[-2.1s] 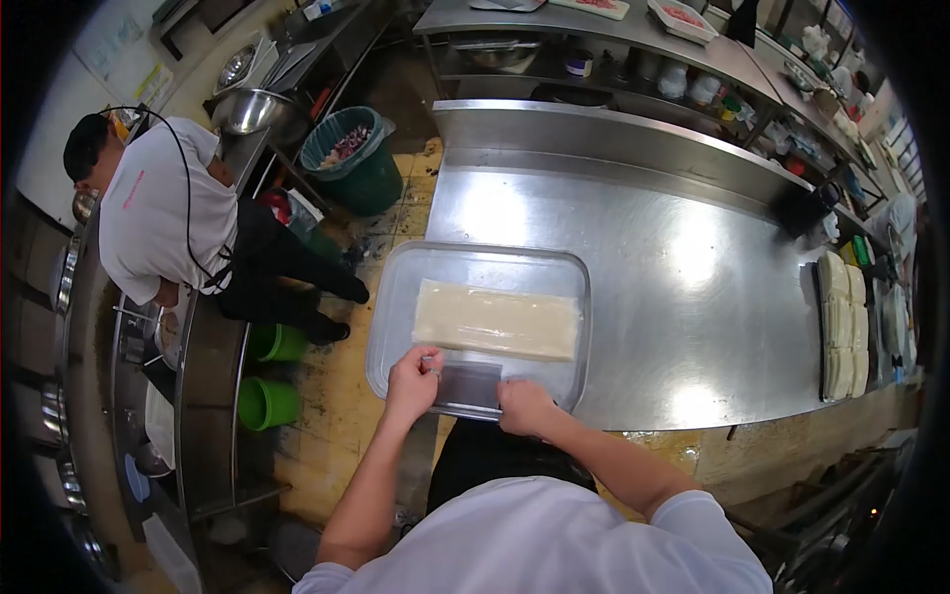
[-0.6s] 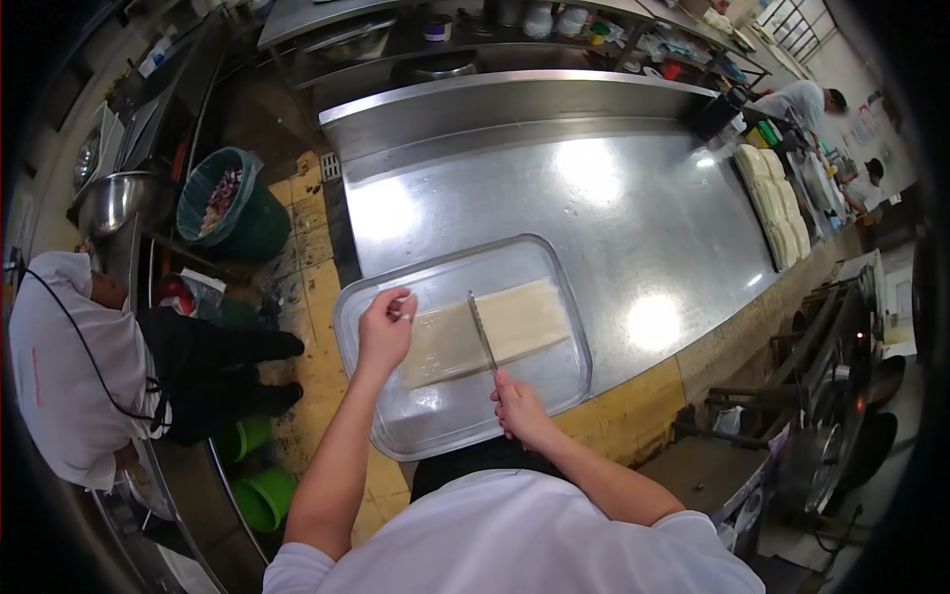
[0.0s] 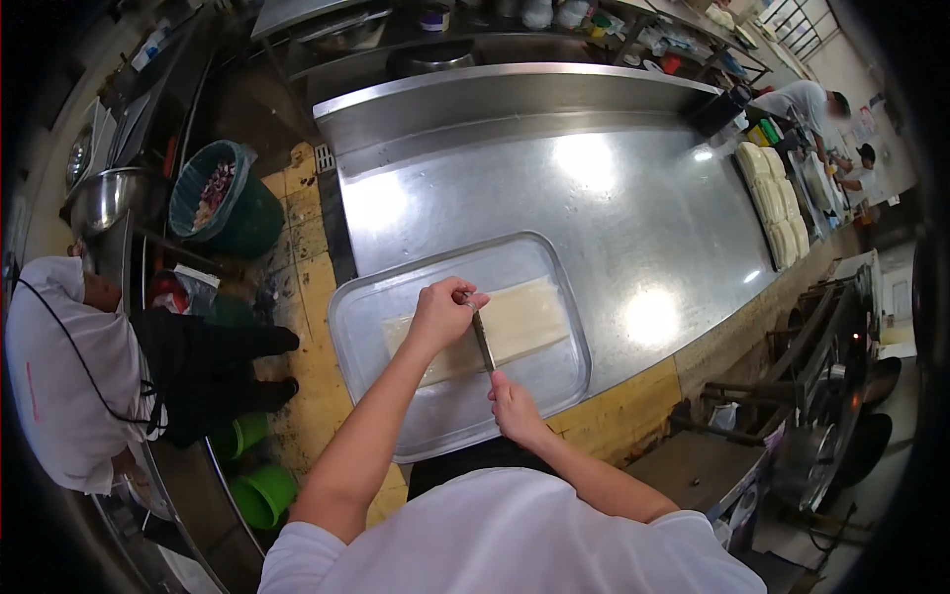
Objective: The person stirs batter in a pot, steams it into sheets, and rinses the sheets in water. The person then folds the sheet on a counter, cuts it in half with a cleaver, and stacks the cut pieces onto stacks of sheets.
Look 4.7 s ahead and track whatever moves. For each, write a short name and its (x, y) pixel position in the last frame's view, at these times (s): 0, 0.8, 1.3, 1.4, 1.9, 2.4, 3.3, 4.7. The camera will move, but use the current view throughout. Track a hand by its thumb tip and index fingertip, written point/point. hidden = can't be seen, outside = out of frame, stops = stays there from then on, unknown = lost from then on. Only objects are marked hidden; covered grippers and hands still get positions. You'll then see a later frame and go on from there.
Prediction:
steel cleaver with black handle: (484, 343) (481, 398) (483, 406) stops
folded white steamed sheet half: (442, 353) (442, 353) (442, 353) (442, 353) (442, 353) (442, 353) (436, 348) (539, 354)
folded white steamed sheet half: (524, 318) (524, 318) (524, 318) (517, 319) (517, 319) (521, 322) (574, 382) (676, 425)
left hand: (483, 297)/(471, 291) (362, 307)/(358, 303) (384, 311)/(378, 306) (387, 315)/(380, 308) (384, 333)/(379, 328) (384, 330)/(380, 327) (440, 335)/(420, 322) (546, 350)/(546, 342)
right hand: (496, 373)/(490, 400) (523, 417)/(517, 395) (511, 306)/(512, 285) (507, 300)/(508, 283) (506, 320)/(512, 298) (522, 324)/(512, 324) (596, 385)/(576, 379) (699, 437)/(685, 420)

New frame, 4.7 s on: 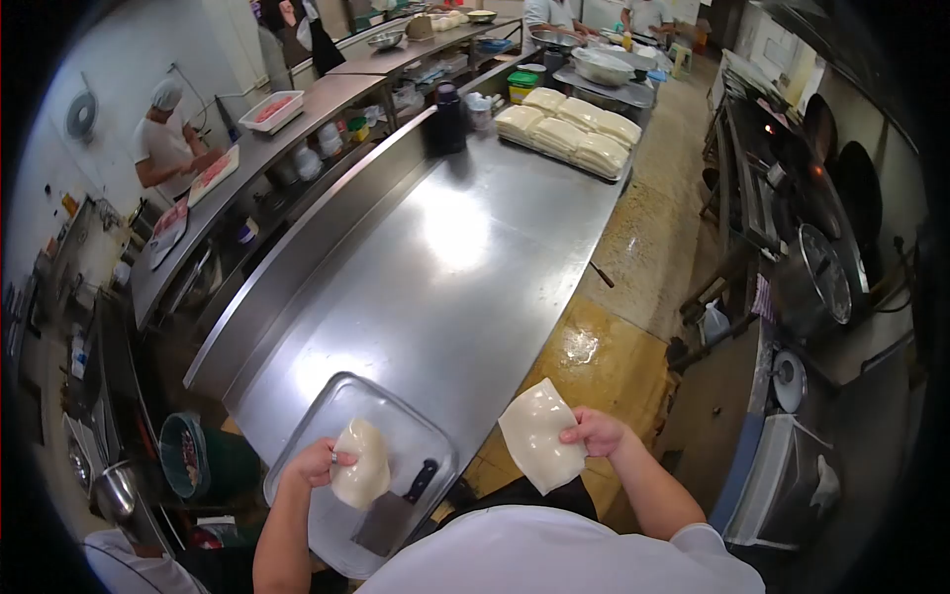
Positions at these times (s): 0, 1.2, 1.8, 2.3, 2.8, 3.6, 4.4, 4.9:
folded white steamed sheet half: (361, 463) (673, 219) (617, 131) (587, 104) (581, 110) stops
folded white steamed sheet half: (542, 437) (721, 217) (680, 134) (650, 104) (633, 102) (562, 127) stops
left hand: (355, 460)/(362, 452) (679, 205)/(679, 212) (621, 118)/(618, 123) (589, 94)/(585, 99) (594, 94)/(586, 97) (554, 124)/(555, 131) (551, 129)/(548, 134) (583, 112)/(578, 117)
right hand: (563, 436)/(542, 428) (734, 216)/(722, 214) (691, 131)/(680, 131) (658, 100)/(649, 102) (639, 96)/(630, 101) (558, 114)/(553, 117) (564, 120)/(562, 121) (591, 94)/(586, 92)

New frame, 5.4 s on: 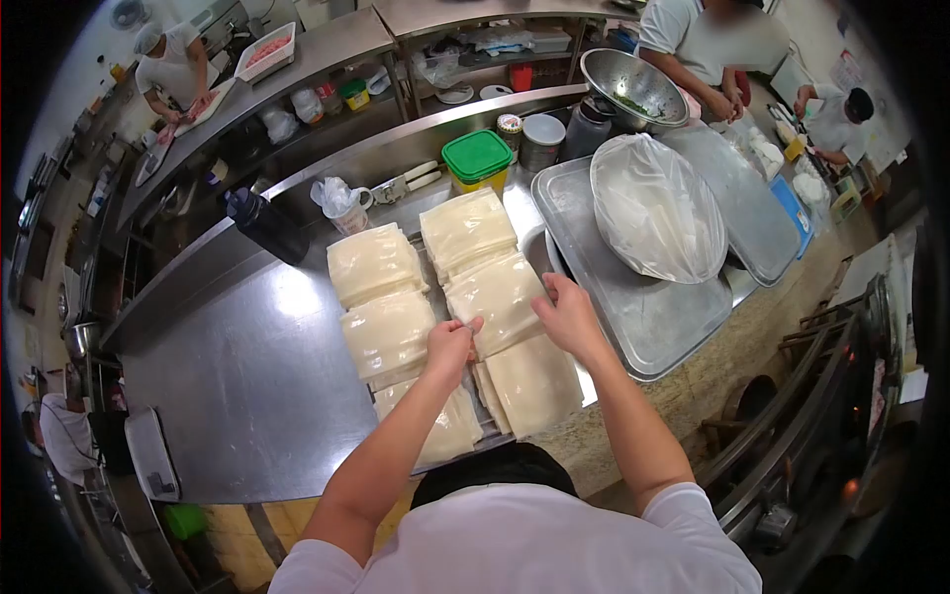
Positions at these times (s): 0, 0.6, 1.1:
left hand: (480, 318)/(473, 328) (479, 322)/(475, 327) (477, 308)/(474, 303)
right hand: (539, 300)/(546, 279) (518, 288)/(530, 278) (511, 281)/(520, 283)

